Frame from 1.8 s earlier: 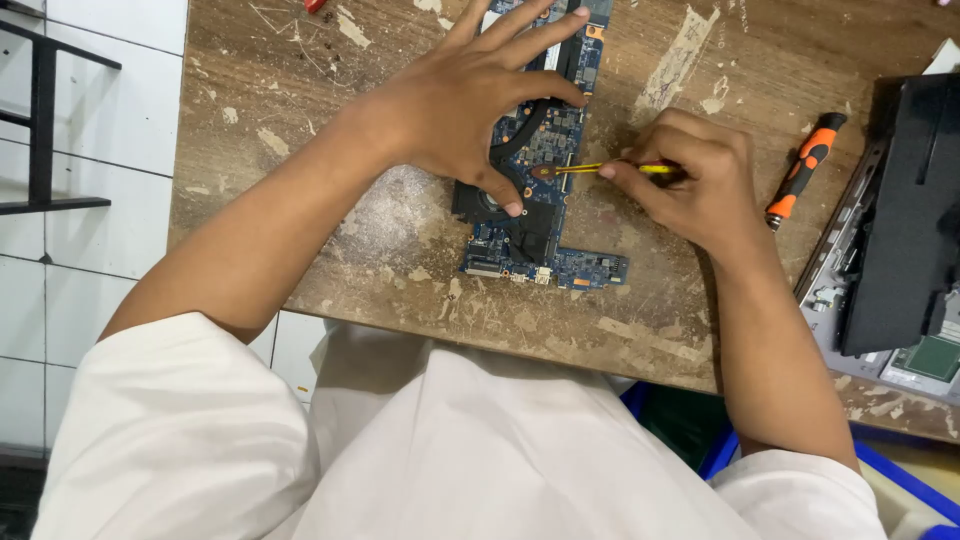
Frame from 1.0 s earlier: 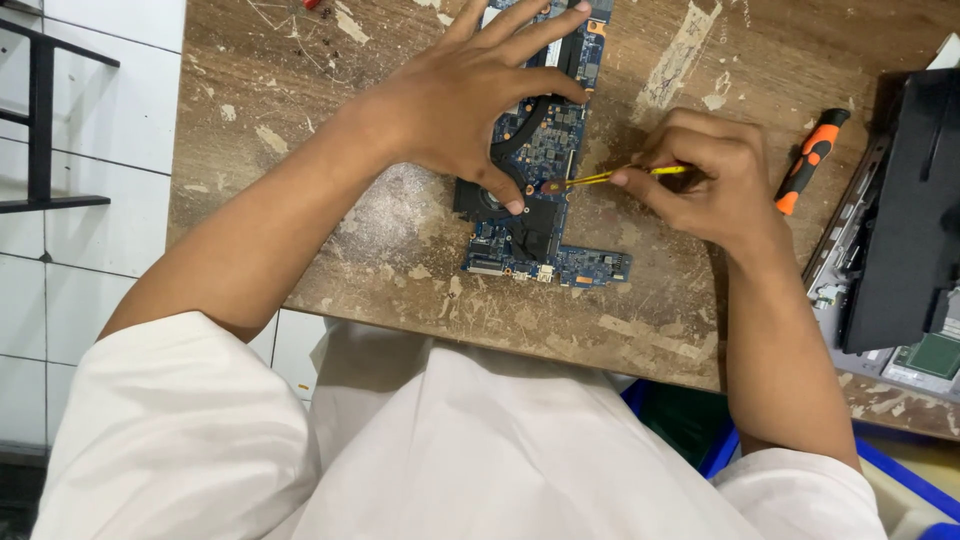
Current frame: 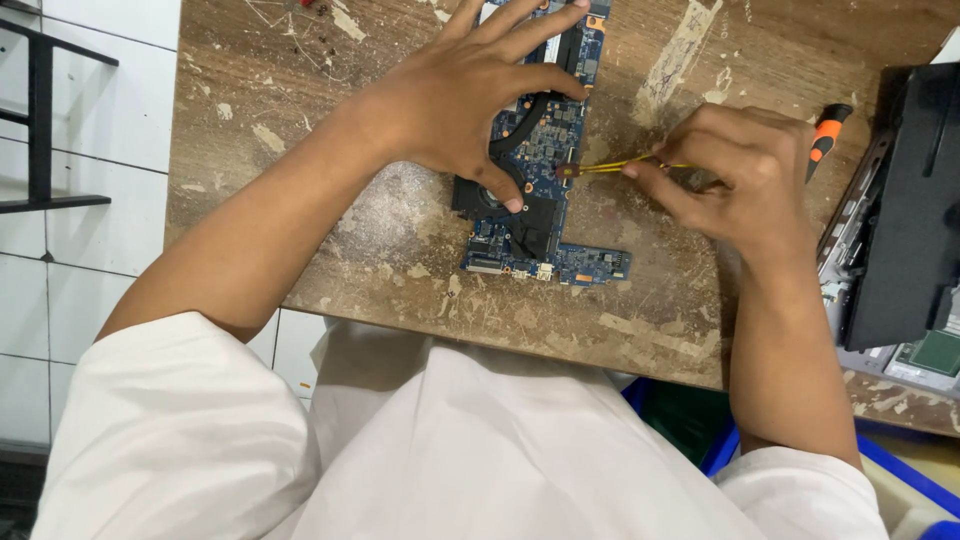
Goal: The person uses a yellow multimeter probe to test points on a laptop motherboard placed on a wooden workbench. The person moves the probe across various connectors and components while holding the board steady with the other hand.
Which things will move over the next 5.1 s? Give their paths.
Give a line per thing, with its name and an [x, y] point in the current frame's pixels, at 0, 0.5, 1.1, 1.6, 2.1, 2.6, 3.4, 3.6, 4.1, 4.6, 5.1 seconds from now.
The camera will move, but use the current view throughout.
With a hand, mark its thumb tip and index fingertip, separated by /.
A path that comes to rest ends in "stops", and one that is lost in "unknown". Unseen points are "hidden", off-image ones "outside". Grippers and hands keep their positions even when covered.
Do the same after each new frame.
blue laptop motherboard with fans: [537, 108] [535, 109] [535, 108] [535, 107] [533, 108] [537, 106] [538, 105] [542, 115] [550, 126] stops
yellow tweezer-like probe: [627, 165] [622, 173] [659, 133] [656, 134] [609, 143] [625, 147] [646, 132] [639, 139] [649, 119] [669, 110] [650, 133]
left hand: [511, 212]/[580, 93] [515, 212]/[582, 92] [514, 211]/[583, 92] [513, 213]/[583, 91] [513, 211]/[581, 90] [513, 211]/[582, 93] [518, 224]/[600, 73] [516, 247]/[611, 59] [511, 257]/[612, 53] [512, 254]/[613, 57] [512, 254]/[614, 66]
right hand: [624, 154]/[665, 174] [619, 164]/[661, 182] [667, 115]/[694, 146] [662, 116]/[687, 143] [602, 150]/[640, 144] [621, 156]/[663, 160] [642, 131]/[674, 144] [635, 133]/[676, 148] [645, 112]/[677, 128] [666, 101]/[693, 121] [643, 127]/[673, 139]

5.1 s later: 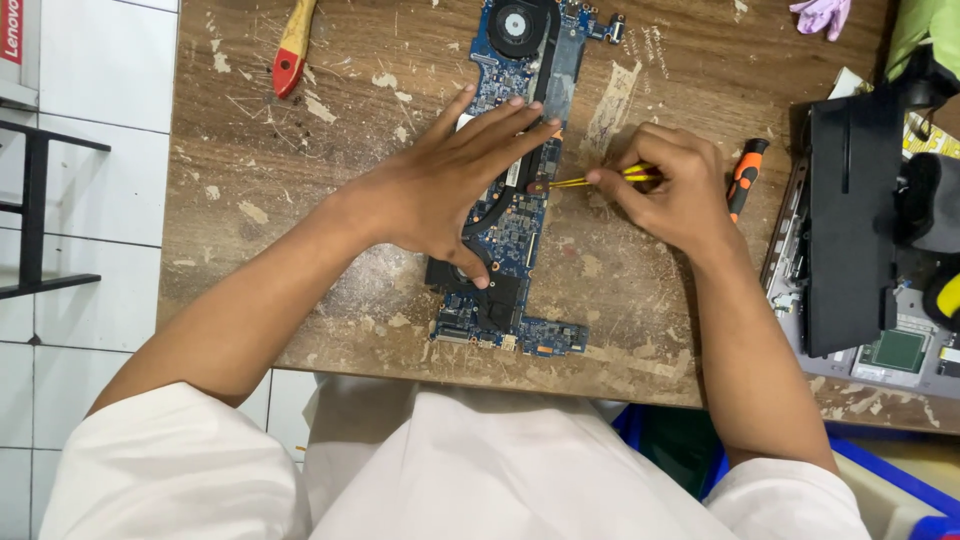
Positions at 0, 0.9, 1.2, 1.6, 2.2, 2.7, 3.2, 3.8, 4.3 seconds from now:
yellow tweezer-like probe: [595, 179] [601, 171] [608, 156] [617, 143] [613, 143] [611, 154] [606, 154] stops
right hand: [589, 174]/[616, 181] [599, 161]/[619, 167] [607, 146]/[625, 156] [611, 138]/[635, 154] [610, 136]/[637, 151] [612, 145]/[627, 158] [606, 145]/[624, 154] stops

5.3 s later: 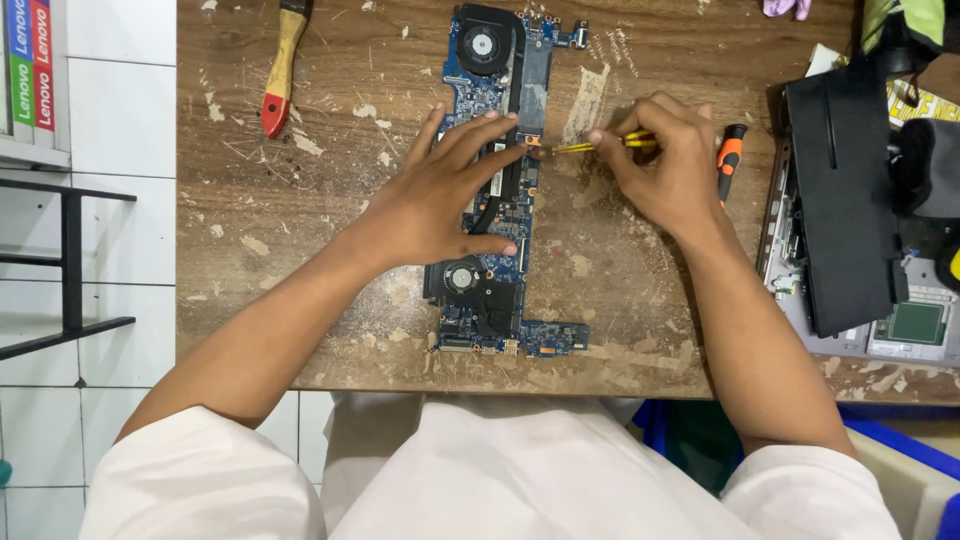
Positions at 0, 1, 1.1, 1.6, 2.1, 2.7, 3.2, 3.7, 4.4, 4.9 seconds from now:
blue laptop motherboard with fans: [495, 183] [495, 184] [494, 184] [494, 184] [488, 192] [495, 201] [482, 206] [497, 200] [496, 158] [503, 149]
yellow tweezer-like probe: [595, 144] [596, 144] [587, 153] [587, 150] [578, 169] [594, 158] [608, 144] [616, 143] [618, 140] [624, 140]
left hand: [516, 255]/[528, 145] [516, 256]/[526, 138] [515, 258]/[524, 136] [516, 258]/[525, 134] [498, 270]/[534, 148] [534, 230]/[483, 118] [503, 261]/[517, 106] [499, 265]/[561, 131] [490, 207]/[598, 94] [498, 203]/[600, 107]
right hand: [591, 137]/[618, 148] [592, 138]/[612, 142] [581, 147]/[603, 154] [581, 144]/[604, 151] [574, 165]/[594, 171] [589, 150]/[616, 155] [607, 130]/[638, 145] [617, 124]/[649, 144] stops

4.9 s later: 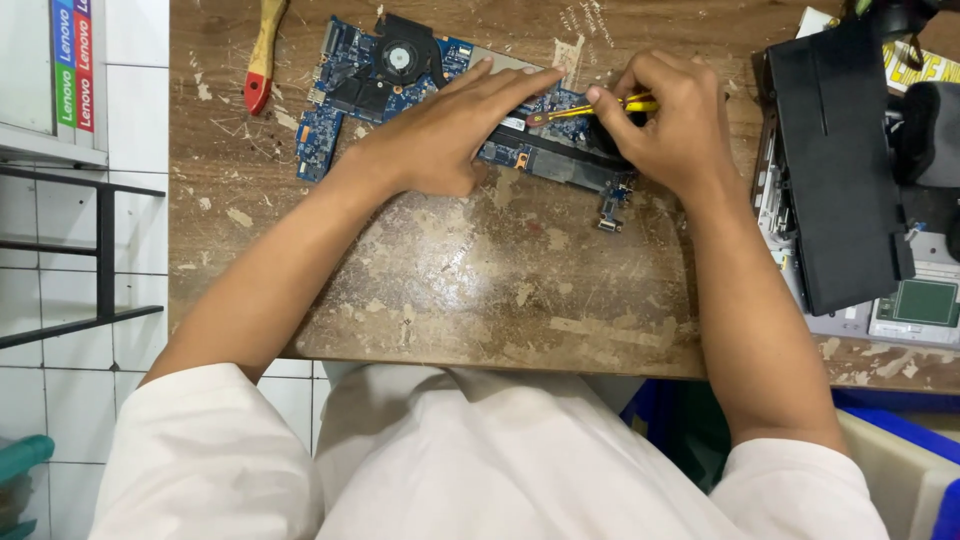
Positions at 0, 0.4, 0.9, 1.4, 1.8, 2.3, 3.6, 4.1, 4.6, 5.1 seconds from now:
blue laptop motherboard with fans: [468, 117] [464, 111] [463, 107] [479, 107] [483, 102] [487, 102] [485, 103] [484, 102] [491, 98] [493, 96]
yellow tweezer-like probe: [594, 108] [575, 132] [570, 148] [619, 164] [658, 184] [667, 175] [645, 179] [659, 187] [661, 189] [644, 199]
left hand: [467, 173]/[562, 70] [486, 173]/[548, 88] [491, 162]/[526, 99] [502, 171]/[528, 140] [571, 194]/[583, 170] [582, 202]/[590, 178] [578, 203]/[585, 183] [578, 202]/[586, 182] [581, 197]/[586, 182] [584, 189]/[588, 179]
right hand: [592, 89]/[623, 104] [565, 122]/[601, 126] [559, 142]/[598, 136] [619, 154]/[661, 155] [656, 181]/[692, 176] [658, 175]/[709, 163] [633, 189]/[679, 171] [652, 188]/[705, 182] [650, 199]/[697, 177] [634, 204]/[681, 185]

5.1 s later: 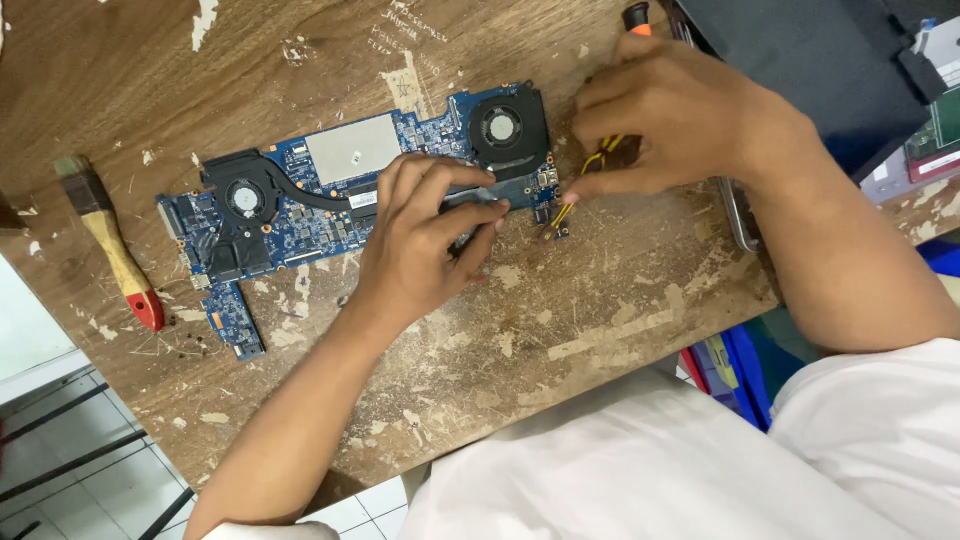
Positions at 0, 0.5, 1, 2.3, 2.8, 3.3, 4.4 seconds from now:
yellow tweezer-like probe: [578, 191] [590, 183] [610, 179] [568, 172] [579, 166] [590, 161] [565, 175]
right hand: [568, 203]/[610, 151] [581, 203]/[623, 152] [603, 195]/[656, 145] [558, 189]/[599, 142] [570, 179]/[617, 134] [579, 173]/[627, 130] [554, 192]/[591, 143]

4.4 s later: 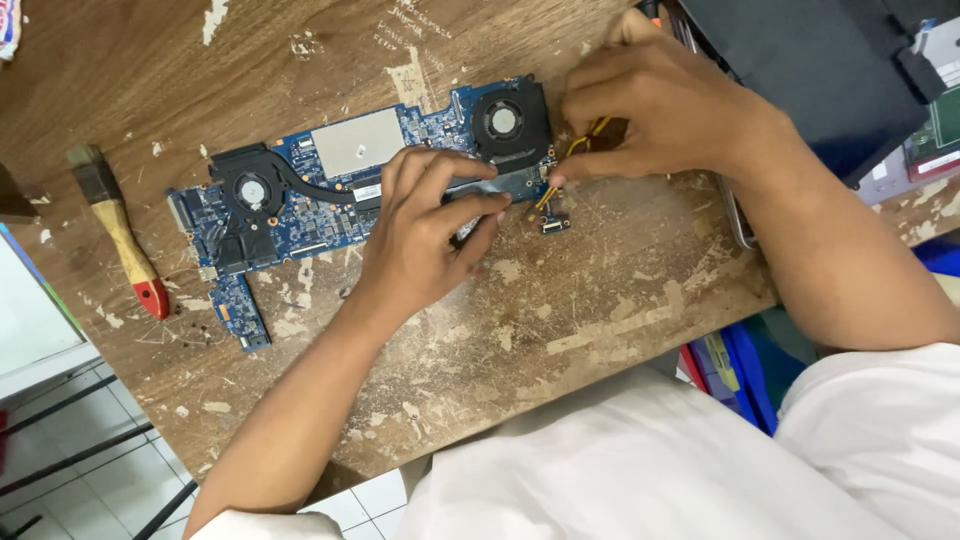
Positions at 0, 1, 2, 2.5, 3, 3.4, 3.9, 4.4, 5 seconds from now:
yellow tweezer-like probe: [566, 170] [581, 161] [609, 126] [598, 99] [582, 123] [589, 117] [602, 95] [612, 110] [587, 142]
right hand: [555, 186]/[592, 138] [575, 178]/[622, 134] [598, 124]/[647, 93] [589, 96]/[650, 76] [569, 128]/[624, 93] [574, 117]/[631, 87] [590, 97]/[647, 76] [602, 115]/[661, 83] [578, 148]/[631, 109]

